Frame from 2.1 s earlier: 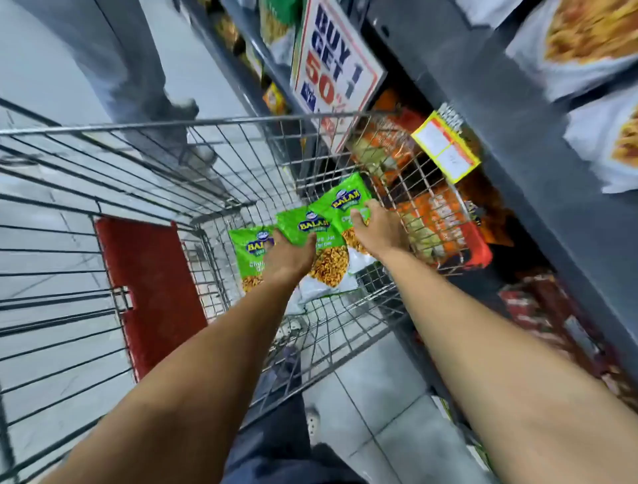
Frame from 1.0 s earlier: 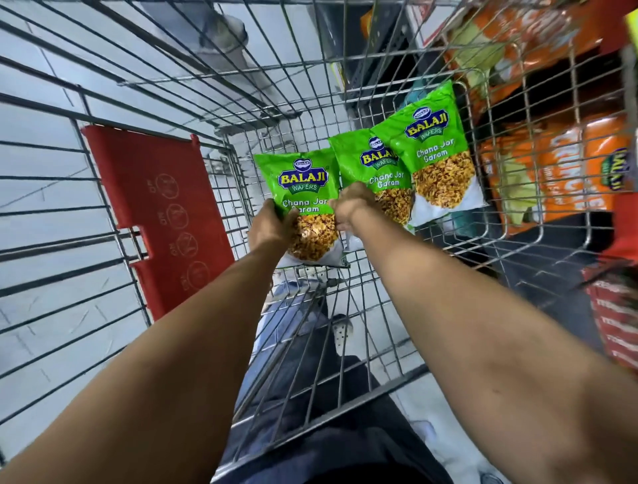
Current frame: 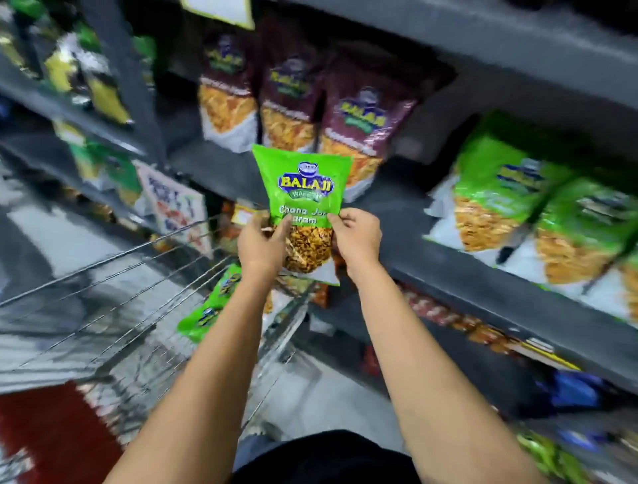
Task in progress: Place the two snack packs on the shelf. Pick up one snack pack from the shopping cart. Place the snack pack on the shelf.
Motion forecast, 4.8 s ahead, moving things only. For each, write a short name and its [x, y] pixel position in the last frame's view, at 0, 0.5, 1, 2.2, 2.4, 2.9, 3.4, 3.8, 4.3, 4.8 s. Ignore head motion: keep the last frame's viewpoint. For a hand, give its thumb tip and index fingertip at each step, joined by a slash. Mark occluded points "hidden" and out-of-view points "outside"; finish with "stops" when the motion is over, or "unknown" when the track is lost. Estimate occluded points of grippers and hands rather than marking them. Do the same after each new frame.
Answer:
green Balaji Chana Jor Garam snack pack: [304, 213] [449, 186] [428, 190] hidden hidden hidden hidden [445, 195] stops
green Balaji Chana Jor Garam snack pack: [207, 317] [207, 317] [207, 317] [209, 337] [213, 337] [204, 340] [181, 295] [279, 229] [480, 221] [479, 238]
left hand: [292, 215]/[279, 221] [429, 190]/[415, 190] [397, 200]/[375, 190] [202, 336]/[182, 352] [203, 343]/[193, 352] [189, 348]/[184, 350] [164, 311]/[155, 309] [258, 237]/[254, 227] [452, 219]/[443, 206] [458, 234]/[449, 217]
right hand: [328, 214]/[332, 229] [465, 200]/[462, 211] [437, 199]/[467, 194] [220, 322]/[234, 320] [226, 326]/[235, 325] [218, 328]/[227, 324] [203, 289]/[212, 284] [299, 231]/[309, 243] [514, 230]/[517, 241] [507, 250]/[509, 254]

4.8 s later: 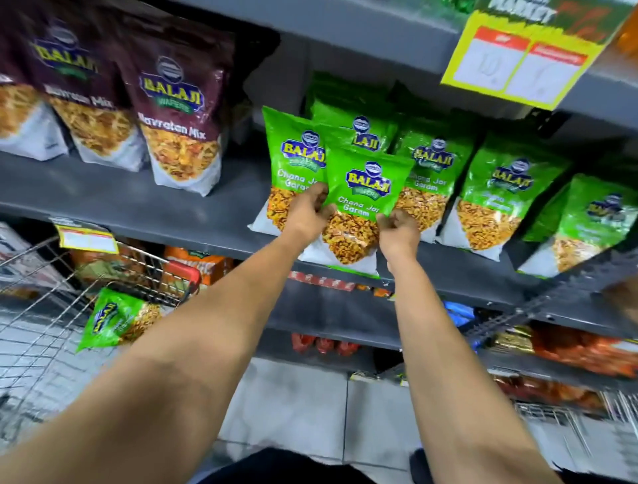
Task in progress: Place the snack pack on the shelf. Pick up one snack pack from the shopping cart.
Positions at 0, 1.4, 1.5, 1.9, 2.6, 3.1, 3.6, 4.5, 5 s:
green Balaji Chana Jor Garam snack pack: [359, 207] hidden hidden hidden [373, 208] stops
green Balaji Chana Jor Garam snack pack: [125, 319] [125, 319] [123, 322] [132, 323] [69, 321] [88, 236] [324, 191] [425, 233] [459, 228]
left hand: [333, 207]/[324, 190] [104, 333]/[102, 349] [112, 329]/[112, 345] [121, 340]/[116, 345] [32, 352]/[27, 350] [41, 254]/[37, 249] [291, 194]/[290, 184] [421, 227]/[396, 223] [449, 221]/[436, 211]
right hand: [381, 215]/[383, 218] [136, 319]/[145, 308] [149, 313]/[154, 302] [146, 306]/[156, 300] [93, 321]/[98, 318] [128, 249]/[127, 249] [357, 212]/[355, 214] [447, 233]/[446, 242] [478, 231]/[475, 229]

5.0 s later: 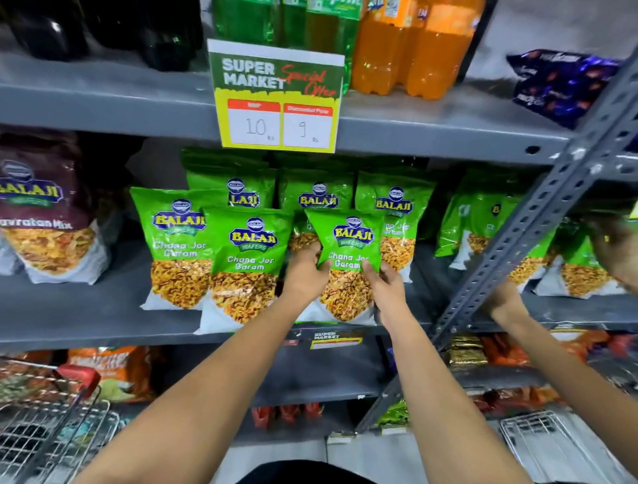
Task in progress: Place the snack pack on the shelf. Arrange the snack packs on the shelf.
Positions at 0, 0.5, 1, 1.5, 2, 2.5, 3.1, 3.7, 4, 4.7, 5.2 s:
green Balaji Chana Jor Garam snack pack: [245, 269] [245, 269] [245, 269] [245, 269] [245, 269] [245, 273] [281, 258] [308, 247] [309, 249] [315, 245] [305, 250]
green Balaji Chana Jor Garam snack pack: [345, 263] [381, 253] [381, 255] [385, 245] [380, 246] [384, 250] stops
left hand: [331, 260]/[321, 252] [371, 274]/[349, 256] [374, 302]/[352, 267] [377, 303]/[352, 271] [351, 280]/[332, 262] [220, 214]/[208, 214] [255, 225]/[249, 234] [312, 298]/[278, 272] [310, 296]/[278, 270] [315, 296]/[274, 267] [246, 239]/[227, 225]
right hand: [363, 262]/[360, 261] [402, 247]/[404, 245] [365, 203]/[369, 204] [419, 200]/[415, 191] [395, 181]/[394, 180] [269, 221]/[285, 243] [319, 219]/[320, 222] [305, 184]/[319, 184] [282, 190]/[288, 193] [348, 188]/[353, 190] [280, 183]/[284, 188]

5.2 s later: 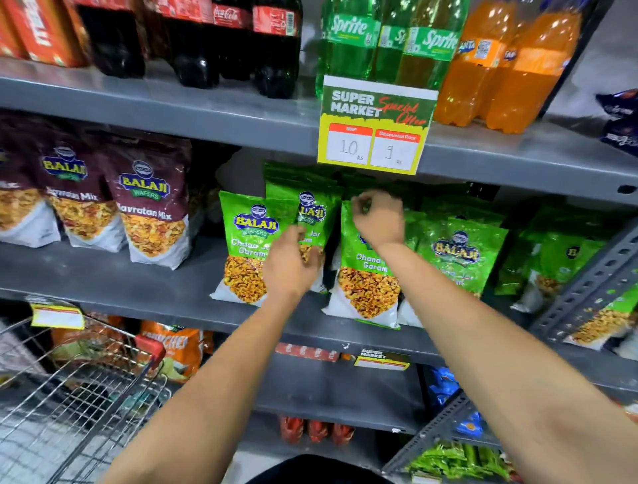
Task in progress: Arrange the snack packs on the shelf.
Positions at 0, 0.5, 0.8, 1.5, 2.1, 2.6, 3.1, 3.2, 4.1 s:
green Balaji Chana Jor Garam snack pack: [250, 248] [254, 249] [261, 253] [290, 260] [293, 260] [296, 252] stops
left hand: [319, 246]/[303, 231] [239, 243]/[227, 246] [244, 245]/[237, 250] [291, 282]/[264, 270] [296, 300]/[269, 274] [298, 302]/[268, 276] [303, 286]/[256, 248] [313, 281]/[285, 250] [350, 302]/[332, 296]
right hand: [357, 199]/[358, 204] [280, 234]/[285, 254] [287, 244]/[292, 257] [327, 224]/[344, 228] [274, 205]/[283, 209] [314, 207]/[325, 208] [343, 194]/[357, 197] [358, 198]/[375, 198] [372, 214]/[377, 201]

